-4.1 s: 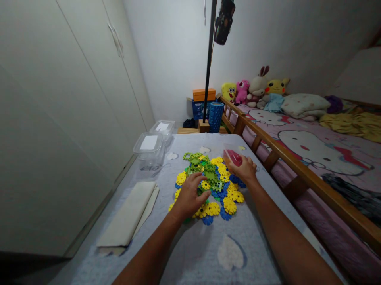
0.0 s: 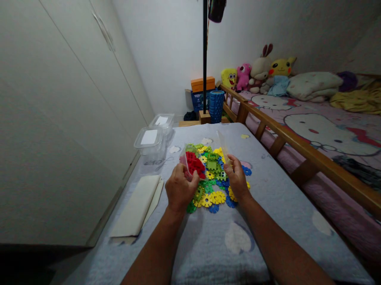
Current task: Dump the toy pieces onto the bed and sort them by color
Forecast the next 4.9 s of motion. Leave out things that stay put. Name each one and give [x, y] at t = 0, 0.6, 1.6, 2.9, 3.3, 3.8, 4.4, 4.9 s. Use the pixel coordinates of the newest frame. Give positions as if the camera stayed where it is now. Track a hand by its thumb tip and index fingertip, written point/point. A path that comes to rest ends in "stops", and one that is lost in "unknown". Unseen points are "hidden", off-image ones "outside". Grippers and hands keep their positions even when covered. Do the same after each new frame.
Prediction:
small clear plastic container: [193, 165] [195, 155] [188, 146] [212, 162] [207, 161] stops
clear plastic lid: [224, 148] [224, 147] [230, 146] [215, 158] [210, 159] [209, 157] stops
bunch of red toy pieces: [194, 165] [204, 167] [192, 166] stops
left hand: [194, 172]/[188, 173] [184, 170]/[187, 174] [179, 166]/[179, 170] [211, 174]/[209, 182] [210, 174]/[206, 182] [202, 171]/[197, 179] [198, 171]/[194, 172] [196, 169]/[194, 174]
right hand: [225, 165]/[227, 155] [224, 165]/[227, 156] [228, 165]/[232, 154] [217, 170]/[219, 160] [219, 170]/[220, 157] [220, 165]/[221, 163] [219, 167]/[219, 164] [218, 168]/[219, 165]

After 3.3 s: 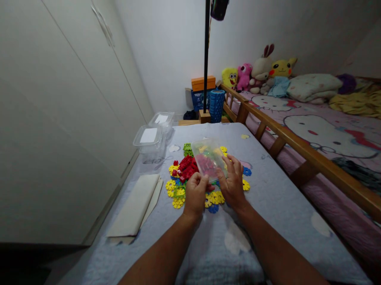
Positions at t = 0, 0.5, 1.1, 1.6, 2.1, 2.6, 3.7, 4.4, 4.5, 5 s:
small clear plastic container: [208, 161] [209, 159] [208, 158] [207, 158] [207, 157] [205, 157] [204, 156] [195, 128] [191, 129] [185, 136]
clear plastic lid: [211, 158] [209, 157] [207, 157] [207, 156] [207, 156] [205, 156] [203, 155] [194, 126] [190, 125] [185, 131]
left hand: [211, 174]/[206, 182] [203, 171]/[197, 179] [199, 170]/[194, 171] [196, 169]/[194, 174] [195, 169]/[195, 175] [193, 168]/[192, 174] [194, 167]/[190, 168] [183, 165]/[179, 161] [186, 166]/[183, 161] [181, 162]/[180, 159]
right hand: [219, 170]/[220, 157] [221, 165]/[221, 163] [220, 167]/[219, 164] [219, 168]/[220, 165] [219, 167]/[224, 170] [217, 169]/[221, 171] [216, 170]/[219, 169] [202, 136]/[208, 134] [197, 135]/[202, 133] [192, 136]/[196, 131]

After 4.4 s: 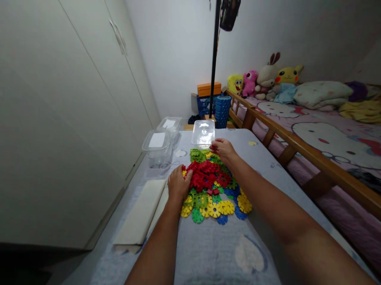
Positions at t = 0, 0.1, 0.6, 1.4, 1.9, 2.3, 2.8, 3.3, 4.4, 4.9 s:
small clear plastic container: [204, 135] [199, 134] [192, 141] [191, 138] [187, 136] stops
clear plastic lid: [204, 132] [199, 131] [192, 137] [191, 134] [187, 132] stops
bunch of red toy pieces: [206, 176] [206, 176] [206, 176] [206, 176] [206, 176] [206, 176] [210, 179] [217, 177] [212, 182] [215, 180]
left hand: [190, 171]/[186, 167] [194, 172]/[190, 166] [188, 168]/[187, 165] [188, 170]/[189, 167] [188, 170]/[189, 167] [192, 171]/[190, 166] [203, 180]/[195, 166] [217, 189]/[206, 163] [205, 208]/[195, 172] [214, 198]/[199, 164]
right hand: [210, 142]/[216, 140] [205, 140]/[210, 138] [199, 141]/[203, 137] [198, 141]/[197, 139] [197, 141]/[196, 136] [196, 160]/[195, 158] [231, 166]/[228, 160] [224, 175]/[226, 163] [223, 152]/[229, 148] [210, 165]/[209, 157]

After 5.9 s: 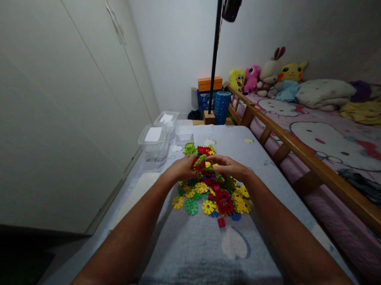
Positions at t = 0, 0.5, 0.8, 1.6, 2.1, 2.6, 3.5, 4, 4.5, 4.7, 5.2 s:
left hand: [198, 175]/[200, 160] [201, 151]/[197, 145] [211, 156]/[202, 153] [213, 177]/[213, 162] [199, 208]/[192, 171] [208, 181]/[204, 160] [200, 170]/[189, 156] [214, 176]/[207, 152] [192, 191]/[189, 164] [192, 218]/[186, 175] [203, 201]/[200, 168]
right hand: [212, 170]/[205, 162] [233, 209]/[232, 174] [227, 222]/[229, 181] [215, 188]/[218, 163] [214, 177]/[212, 159] [210, 168]/[208, 157] unknown

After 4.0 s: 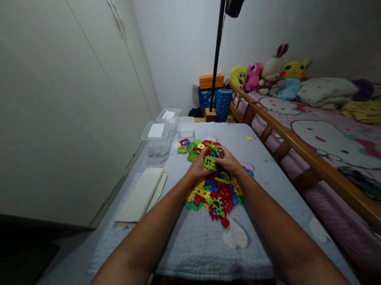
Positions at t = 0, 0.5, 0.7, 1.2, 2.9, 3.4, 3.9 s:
left hand: [216, 172]/[209, 148] [194, 185]/[191, 160] [194, 211]/[188, 171] [205, 195]/[202, 164] [194, 148]/[187, 143] [202, 166]/[202, 154] [192, 166]/[189, 156]
right hand: [212, 160]/[213, 148] [202, 166]/[202, 151] [216, 171]/[216, 155] [223, 204]/[223, 170] [213, 145]/[218, 142] [215, 164]/[212, 159] [210, 167]/[208, 159]

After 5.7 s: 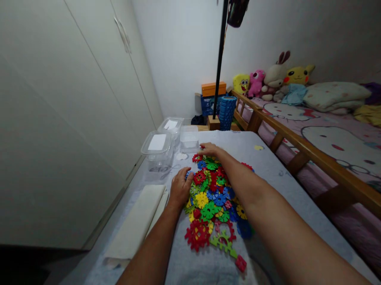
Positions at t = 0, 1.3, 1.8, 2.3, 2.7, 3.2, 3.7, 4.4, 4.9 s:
pile of colorful gear toy pieces: [213, 196] [218, 197] [218, 197] [218, 198] [218, 199] [219, 200] [221, 198] [221, 195] [221, 201]
left hand: [191, 173]/[192, 169] [211, 210]/[200, 172] [209, 208]/[201, 171] [209, 207]/[201, 172] [209, 199]/[199, 169] [209, 177]/[199, 157] [210, 213]/[199, 173] [219, 210]/[207, 176] [214, 179]/[207, 159]

